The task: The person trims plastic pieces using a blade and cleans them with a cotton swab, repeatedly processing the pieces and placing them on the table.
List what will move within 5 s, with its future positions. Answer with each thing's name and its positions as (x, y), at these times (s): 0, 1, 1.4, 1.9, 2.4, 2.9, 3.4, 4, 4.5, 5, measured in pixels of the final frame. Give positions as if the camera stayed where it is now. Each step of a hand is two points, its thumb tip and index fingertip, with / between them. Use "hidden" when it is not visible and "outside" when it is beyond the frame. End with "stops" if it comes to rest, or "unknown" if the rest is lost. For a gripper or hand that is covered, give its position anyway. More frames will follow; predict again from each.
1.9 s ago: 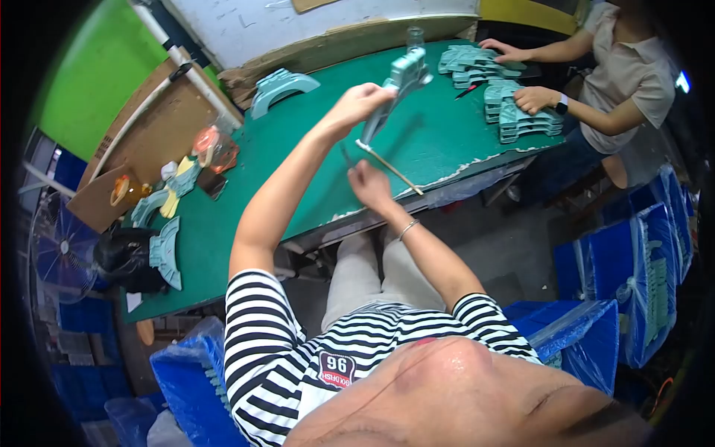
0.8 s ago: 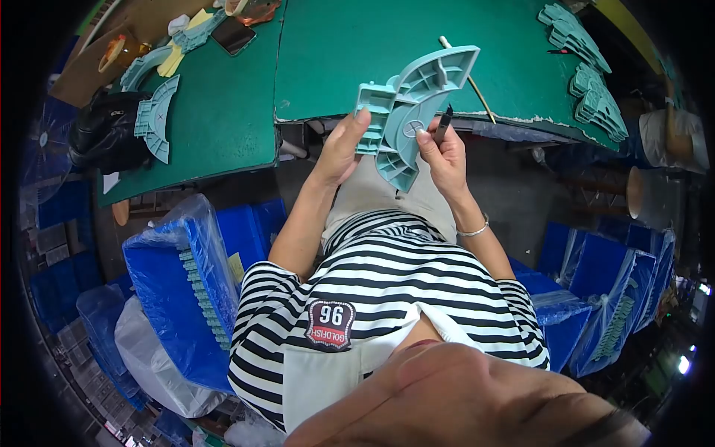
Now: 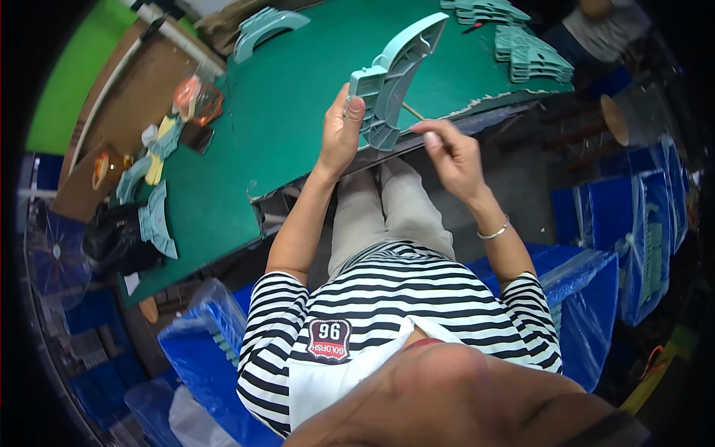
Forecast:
curved teal plastic piece: (389, 85) (339, 135) (335, 141) (335, 130) (341, 136) (335, 155) (350, 163) (353, 164) (349, 154) (307, 152)
black trimming blade: (425, 135) (433, 135) (429, 132) (406, 151) (383, 172) (397, 140) (378, 175) (377, 177) (375, 172) (425, 141)
left hand: (357, 100)/(363, 83) (283, 149)/(306, 129) (270, 161)/(301, 136) (283, 151)/(307, 131) (289, 151)/(317, 132) (305, 157)/(316, 145) (325, 158)/(337, 152) (329, 159)/(338, 153) (323, 153)/(328, 144) (287, 158)/(286, 149)
right hand: (428, 136)/(417, 129) (434, 145)/(425, 150) (429, 143)/(423, 148) (406, 162)/(403, 165) (383, 180)/(388, 174) (399, 152)/(391, 142) (380, 171)/(385, 181) (374, 175)/(389, 184) (363, 180)/(371, 173) (414, 144)/(431, 147)

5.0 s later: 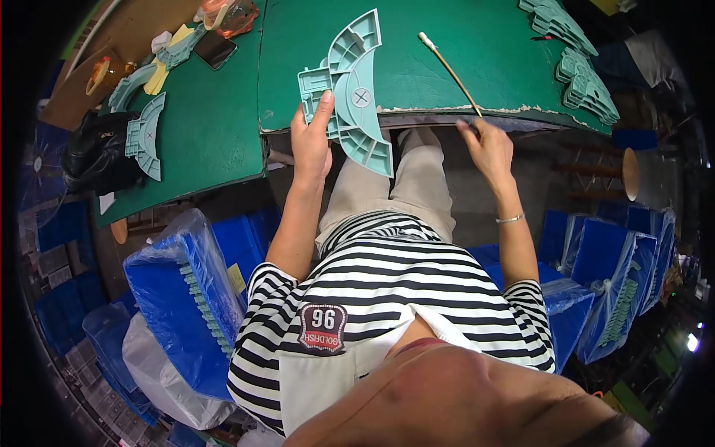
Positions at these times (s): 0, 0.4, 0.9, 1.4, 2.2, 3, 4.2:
curved teal plastic piece: (352, 96) (312, 88) (293, 77) (308, 72) (317, 76) (289, 82) (321, 73)
black trimming blade: (471, 127) (449, 73) (409, 169) (383, 151) (377, 159) (458, 100) (381, 160)
long wooden cotton swab: (451, 73) (428, 54) (365, 143) (365, 133) (362, 143) (426, 75) (360, 141)
left hand: (328, 96)/(327, 85) (292, 92)/(289, 80) (268, 93)/(264, 80) (292, 89)/(277, 77) (293, 91)/(283, 78) (259, 92)/(269, 77) (289, 103)/(294, 83)
right hand: (460, 126)/(476, 135) (444, 75)/(453, 70) (424, 173)/(387, 144) (400, 154)/(373, 133) (399, 160)/(371, 141) (446, 98)/(439, 95) (403, 159)/(371, 139)

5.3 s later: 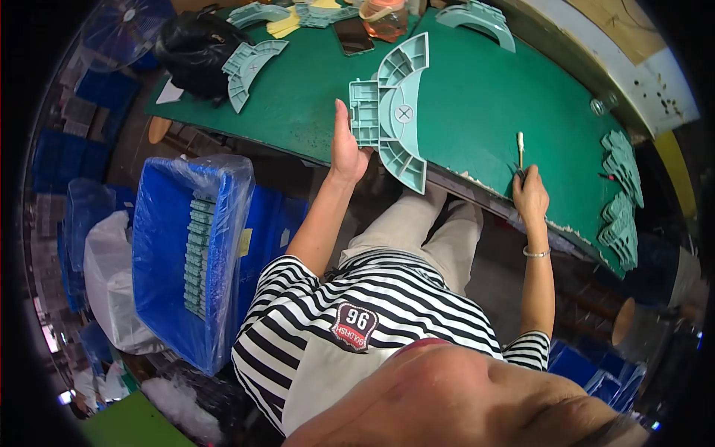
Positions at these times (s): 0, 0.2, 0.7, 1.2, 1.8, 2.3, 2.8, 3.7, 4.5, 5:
curved teal plastic piece: (395, 113) (372, 110) (357, 106) (289, 88) (265, 63) (249, 66) (257, 65) stops
curved teal plastic piece: hidden hidden hidden hidden hidden (589, 163) (589, 163) (573, 130) (490, 148) (507, 178)
curved teal plastic piece: hidden hidden hidden hidden hidden hidden (600, 180) (577, 125) (476, 140) (529, 128)
black trimming blade: (521, 177) (521, 178) (521, 179) (520, 175) (521, 178) (520, 175) (555, 224) (547, 263) (507, 188) (527, 213)
long wooden cotton swab: (521, 160) (520, 160) (519, 159) (519, 158) (520, 158) (522, 159) (525, 181) stops
left hand: (336, 102)/(370, 94) (318, 101)/(352, 93) (350, 111)/(349, 98) (292, 88)/(288, 77) (261, 45)/(282, 48) (257, 51)/(267, 49) (537, 95)/(528, 93) (584, 117)/(570, 97) (446, 104)/(461, 109) (477, 151)/(509, 117)
right hand: (518, 175)/(529, 173) (517, 178)/(528, 174) (518, 179)/(529, 174) (518, 178)/(528, 174) (519, 179)/(528, 176) (518, 179)/(529, 177) (551, 219)/(553, 223) (547, 256)/(537, 257) (496, 181)/(495, 194) (515, 206)/(509, 214)

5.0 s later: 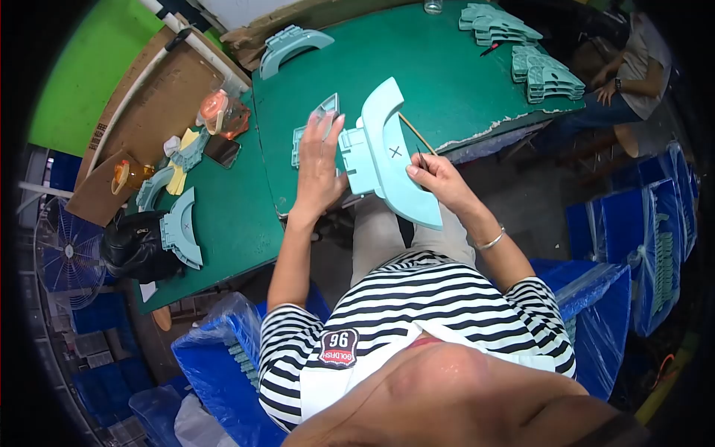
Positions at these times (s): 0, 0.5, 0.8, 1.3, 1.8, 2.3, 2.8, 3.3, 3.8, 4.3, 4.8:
curved teal plastic piece: (385, 154) (361, 132) (372, 139) (374, 136) (373, 130) (372, 127) (372, 127) (367, 143) (376, 160) (387, 198) (389, 200)
black trimming blade: (423, 163) (443, 154) (394, 161) (391, 160) (413, 188) (413, 188) (412, 188) (418, 135) (404, 146) (410, 176) (410, 179)
left hand: (346, 159)/(333, 118) (342, 123)/(350, 121) (355, 139)/(359, 142) (360, 143)/(361, 149) (364, 154)/(362, 156) (364, 155)/(360, 157) (364, 154)/(361, 155) (345, 147)/(346, 136) (354, 153)/(361, 148) (371, 187)/(383, 183) (376, 189)/(386, 186)
right hand: (407, 170)/(411, 178) (446, 132)/(431, 146) (396, 168)/(396, 178) (393, 167)/(394, 179) (395, 163)/(397, 187) (393, 163)/(395, 187) (391, 161)/(393, 185) (415, 143)/(415, 151) (397, 153)/(399, 160) (412, 176)/(415, 186) (412, 179)/(416, 187)

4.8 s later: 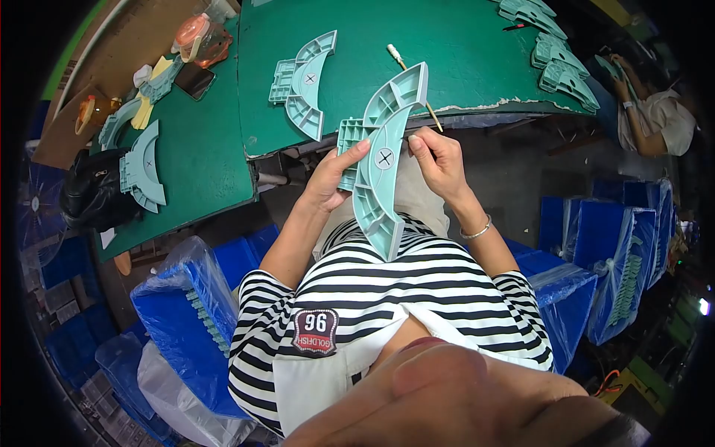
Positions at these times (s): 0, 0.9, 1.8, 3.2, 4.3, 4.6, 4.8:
curved teal plastic piece: (377, 156) (374, 150) (376, 166) (379, 169) (332, 130) (324, 128) (319, 122)
black trimming blade: (408, 140) (412, 109) (400, 181) (404, 198) (511, 129) (479, 108) (450, 82)
left hand: (365, 143)/(376, 141) (361, 137)/(371, 133) (361, 152)/(370, 151) (365, 156)/(374, 157) (284, 121)/(302, 112) stops
right hand: (410, 140)/(412, 149) (403, 115)/(405, 128) (403, 181)/(405, 192) (401, 192)/(407, 206) (504, 127)/(506, 122) (482, 110)/(491, 100) (440, 82)/(455, 76)

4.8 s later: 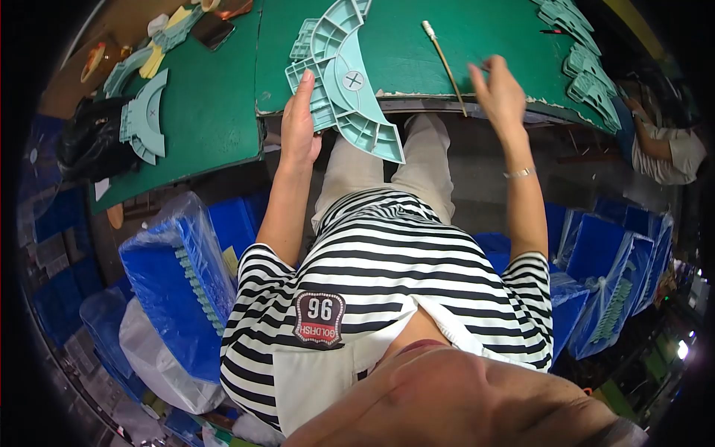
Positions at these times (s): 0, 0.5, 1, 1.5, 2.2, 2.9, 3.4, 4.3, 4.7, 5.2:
curved teal plastic piece: (344, 84) (282, 68) (302, 60) (274, 66) (313, 98) (320, 94) (336, 95) outside outside outside
curved teal plastic piece: (308, 39) (308, 39) (308, 39) (308, 39) (308, 39) (308, 39) (308, 39) (308, 39) (308, 39) (332, 40)
black trimming blade: (484, 69) (458, 110) (408, 124) (485, 119) (385, 113) (384, 115) (395, 116) (507, 105) (496, 100) (484, 100)
long wooden cotton swab: (447, 68) (431, 103) (390, 118) (439, 97) (362, 100) (355, 106) (366, 99) (487, 71) (478, 72) (463, 74)
left hand: (307, 74)/(327, 68) (265, 76)/(261, 65) (294, 78)/(283, 72) (265, 69)/(291, 66) (337, 102)/(353, 109) (343, 103)/(355, 111) (351, 103)/(366, 113) outside outside (342, 42)/(290, 36)
right hand: (474, 67)/(490, 64) (443, 118)/(443, 113) (402, 131)/(406, 121) (456, 121)/(452, 124) (416, 119)/(400, 106) (403, 115)/(393, 111) (416, 111)/(406, 105) (498, 93)/(495, 93) (485, 88)/(482, 90) (469, 96)/(460, 99)

